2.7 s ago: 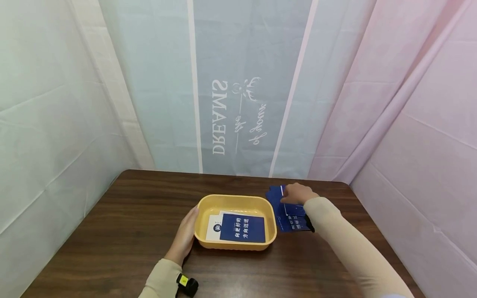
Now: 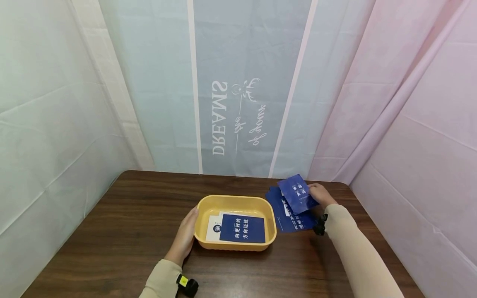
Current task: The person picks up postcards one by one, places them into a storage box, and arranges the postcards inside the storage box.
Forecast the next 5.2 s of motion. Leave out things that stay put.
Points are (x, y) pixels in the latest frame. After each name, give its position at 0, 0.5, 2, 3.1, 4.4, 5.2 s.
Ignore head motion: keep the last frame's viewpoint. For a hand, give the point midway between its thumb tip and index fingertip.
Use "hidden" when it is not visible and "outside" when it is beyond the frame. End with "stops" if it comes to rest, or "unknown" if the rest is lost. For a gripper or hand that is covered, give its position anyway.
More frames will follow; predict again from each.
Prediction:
blue postcard with four Chinese characters: (292, 193) (284, 188) (231, 213) (224, 226) stops

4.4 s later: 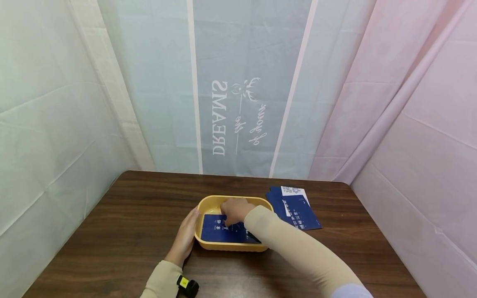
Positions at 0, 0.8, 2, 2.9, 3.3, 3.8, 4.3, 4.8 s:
right hand: (227, 222) (234, 217) (286, 206) (312, 212) (313, 214) (313, 213) (316, 207) (315, 196)

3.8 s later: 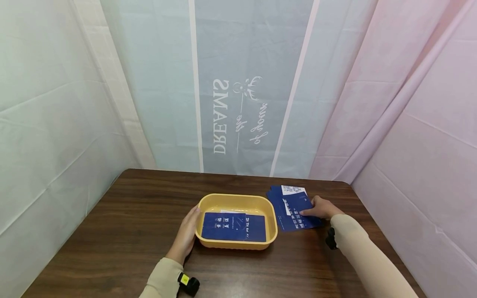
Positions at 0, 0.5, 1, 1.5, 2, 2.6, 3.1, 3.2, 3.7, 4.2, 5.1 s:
blue postcard with crescent moon and text: (302, 210) (302, 208) (297, 204) (292, 197) (274, 191) (250, 199) (236, 211) (234, 213) (227, 217) (226, 219) (226, 223)
right hand: (313, 212) (316, 206) (316, 195) (307, 186) (287, 181) (257, 187) (240, 199) (238, 200) (231, 208) (232, 212) (227, 215)

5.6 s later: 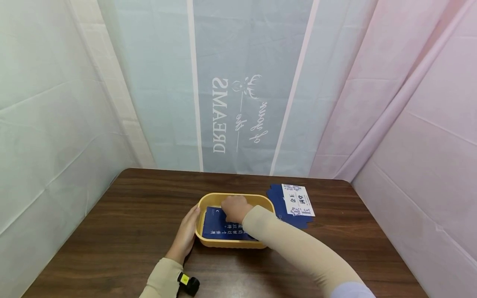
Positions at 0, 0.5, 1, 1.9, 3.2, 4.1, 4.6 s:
right hand: (229, 218) (232, 221) (241, 210) (283, 197) (310, 203) (311, 200) (316, 194)

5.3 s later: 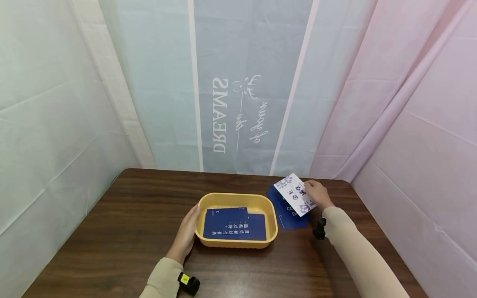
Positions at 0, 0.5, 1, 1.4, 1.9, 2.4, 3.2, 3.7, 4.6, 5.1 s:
white postcard with blue floral pattern: (295, 195) (287, 193) (271, 194) (256, 200) (247, 210) (245, 222) (245, 225) stops
right hand: (311, 183) (300, 181) (280, 181) (263, 186) (253, 198) (247, 210) (247, 222) (248, 224) (249, 226) (249, 217)

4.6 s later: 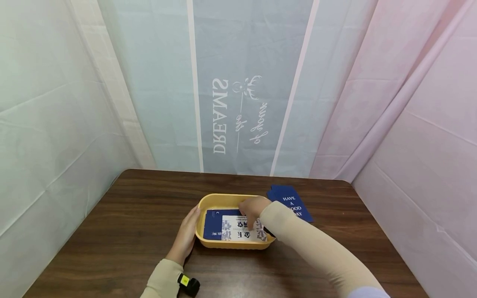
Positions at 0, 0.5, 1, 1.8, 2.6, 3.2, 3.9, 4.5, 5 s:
blue HAVE A GOOD DAY postcard: (291, 204) (291, 204) (291, 204) (291, 204) (292, 206) (293, 206) (294, 206) (295, 200) (290, 189)
right hand: (249, 227) (249, 218) (256, 202) (280, 200) (305, 208) (306, 211) (305, 211) (310, 198) (306, 182)

